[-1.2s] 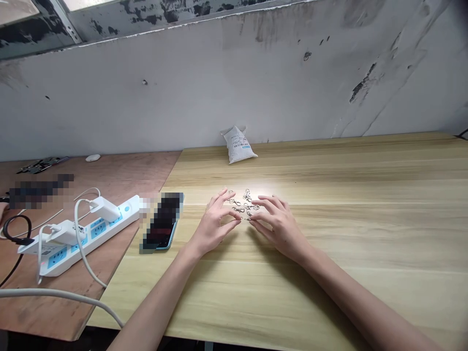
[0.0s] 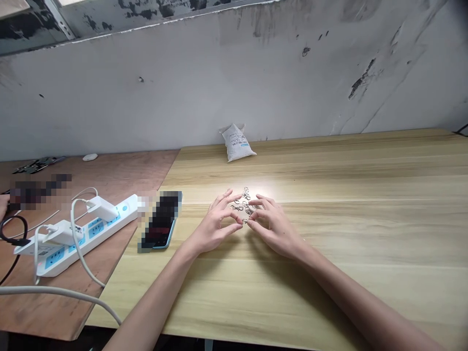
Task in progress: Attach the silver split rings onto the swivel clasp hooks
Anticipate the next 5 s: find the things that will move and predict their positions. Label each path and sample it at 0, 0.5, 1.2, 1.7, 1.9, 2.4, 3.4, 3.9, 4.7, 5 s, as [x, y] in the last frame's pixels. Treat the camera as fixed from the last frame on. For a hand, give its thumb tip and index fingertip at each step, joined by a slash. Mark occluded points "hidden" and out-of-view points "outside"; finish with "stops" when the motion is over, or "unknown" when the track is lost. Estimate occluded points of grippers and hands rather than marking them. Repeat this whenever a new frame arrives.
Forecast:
silver swivel clasp hook: [245, 222] [243, 221] [247, 218] [244, 217] [244, 218] [243, 219] hidden hidden [286, 230] [256, 227]
left hand: [241, 225]/[242, 229] [242, 220]/[242, 222] [247, 221]/[248, 221] [243, 218]/[243, 212] [243, 221]/[244, 217] [239, 218]/[239, 219] [219, 236]/[219, 239] [227, 228]/[228, 229] [245, 216]/[245, 216] [247, 224]/[243, 226]
right hand: [250, 221]/[250, 226] [245, 224]/[244, 220] [245, 218]/[242, 219] [248, 220]/[244, 221] [249, 221]/[241, 214] [249, 221]/[244, 222] [298, 232]/[293, 234] [311, 244]/[302, 251] [304, 231]/[298, 242] [261, 224]/[267, 228]

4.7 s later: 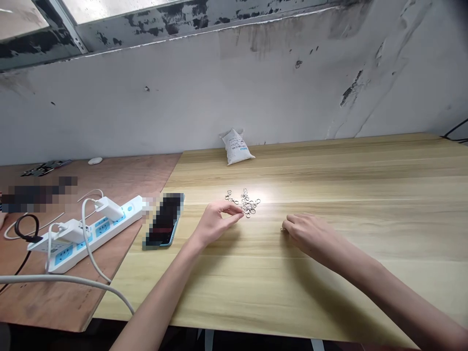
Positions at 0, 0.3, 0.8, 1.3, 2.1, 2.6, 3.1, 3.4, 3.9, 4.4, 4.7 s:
silver swivel clasp hook: [283, 229] [254, 226] [250, 219] [248, 221] [246, 222] [244, 220] [244, 224] [245, 225] [247, 227] [245, 225] [245, 224]
left hand: [243, 215]/[244, 215] [246, 223]/[242, 225] [240, 220]/[243, 221] [242, 223]/[242, 226] [246, 222]/[246, 224] [246, 223]/[244, 215] [243, 220]/[245, 223] stops
right hand: [299, 229]/[294, 240] [259, 223]/[264, 227] [258, 220]/[257, 222] [255, 221]/[254, 224] [246, 224]/[243, 221] [247, 224]/[241, 223] [248, 221]/[246, 228] [244, 224]/[244, 231] [249, 225]/[251, 232] [249, 224]/[248, 230] [248, 223]/[247, 233]

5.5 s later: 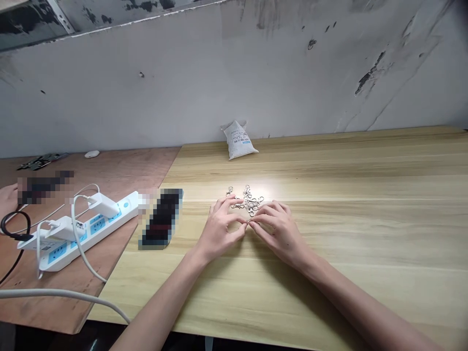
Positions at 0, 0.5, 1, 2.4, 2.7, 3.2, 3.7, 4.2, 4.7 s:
silver swivel clasp hook: [248, 222] [250, 222] [251, 221] [252, 235] stops
silver split ring: hidden [242, 226] [245, 222] [239, 238] stops
left hand: [245, 225]/[248, 227] [240, 218]/[242, 221] [241, 221]/[245, 225] [239, 215]/[242, 211] [240, 216]/[244, 216] [241, 219]/[244, 220] [241, 219]/[245, 222] [243, 221]/[245, 223] [243, 222]/[247, 225]

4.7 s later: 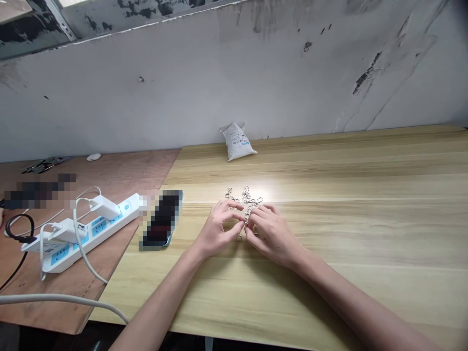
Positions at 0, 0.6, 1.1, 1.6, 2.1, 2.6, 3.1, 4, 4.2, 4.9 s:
left hand: [242, 223]/[246, 226] [242, 222]/[246, 224] [243, 222]/[245, 221] [245, 222]/[245, 227] [245, 224]/[249, 224] [242, 222]/[245, 224] [237, 216]/[240, 219] [239, 225]/[240, 230] [233, 222]/[235, 226] [238, 230]/[242, 231]
right hand: [248, 227]/[251, 234] [254, 228]/[257, 233] [245, 225]/[239, 225] [250, 222]/[252, 230] [248, 218]/[251, 229] [245, 222]/[247, 232] [244, 224]/[243, 221] [247, 232]/[241, 236] [248, 233]/[245, 240] [259, 222]/[256, 224]

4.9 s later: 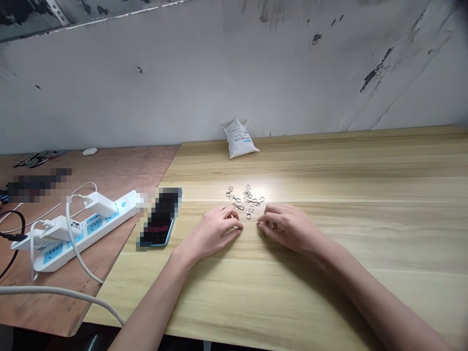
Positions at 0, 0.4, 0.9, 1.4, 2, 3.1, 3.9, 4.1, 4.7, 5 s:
left hand: [239, 230]/[243, 231] [245, 222]/[247, 222] [257, 219]/[256, 222] [256, 212]/[256, 216] [250, 214]/[250, 218] [230, 203]/[231, 208] [247, 217]/[249, 220] [248, 219]/[252, 218] [246, 216]/[252, 217] [246, 212]/[245, 213]
right hand: [261, 222]/[258, 224] [255, 221]/[250, 224] [268, 211]/[262, 213] [259, 221]/[252, 213] [263, 212]/[256, 213] [263, 217]/[268, 226] [256, 216]/[257, 230] [257, 213]/[257, 228] [253, 216]/[246, 215] [254, 216]/[249, 218]

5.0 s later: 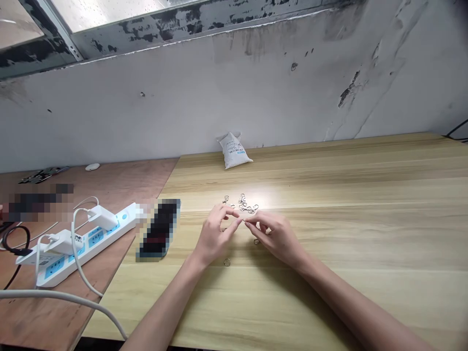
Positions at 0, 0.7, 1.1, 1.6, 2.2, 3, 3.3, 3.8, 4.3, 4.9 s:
silver swivel clasp hook: [244, 220] [241, 225] [241, 227] [245, 218] [244, 229] [252, 237] [256, 241] stops
silver split ring: hidden hidden [240, 224] [238, 223] [236, 221] [232, 234] [230, 240] hidden hidden hidden
silver swivel clasp with ring: hidden hidden hidden hidden hidden [230, 207] [235, 213] [245, 223] stops
left hand: [240, 220]/[240, 220] [241, 224]/[240, 231] [237, 223]/[239, 226] [235, 223]/[237, 226] [233, 222]/[233, 227] [235, 245]/[240, 230] [240, 210]/[243, 205] [245, 220]/[247, 221] [247, 226]/[249, 225] [242, 226]/[246, 226]
right hand: [248, 223]/[244, 225] [252, 227]/[244, 229] [244, 224]/[245, 216] [248, 225]/[245, 216] [246, 231]/[243, 235] [255, 235]/[257, 238] [260, 220]/[262, 227] [251, 226]/[242, 217] [249, 221]/[249, 231] [248, 227]/[247, 229]

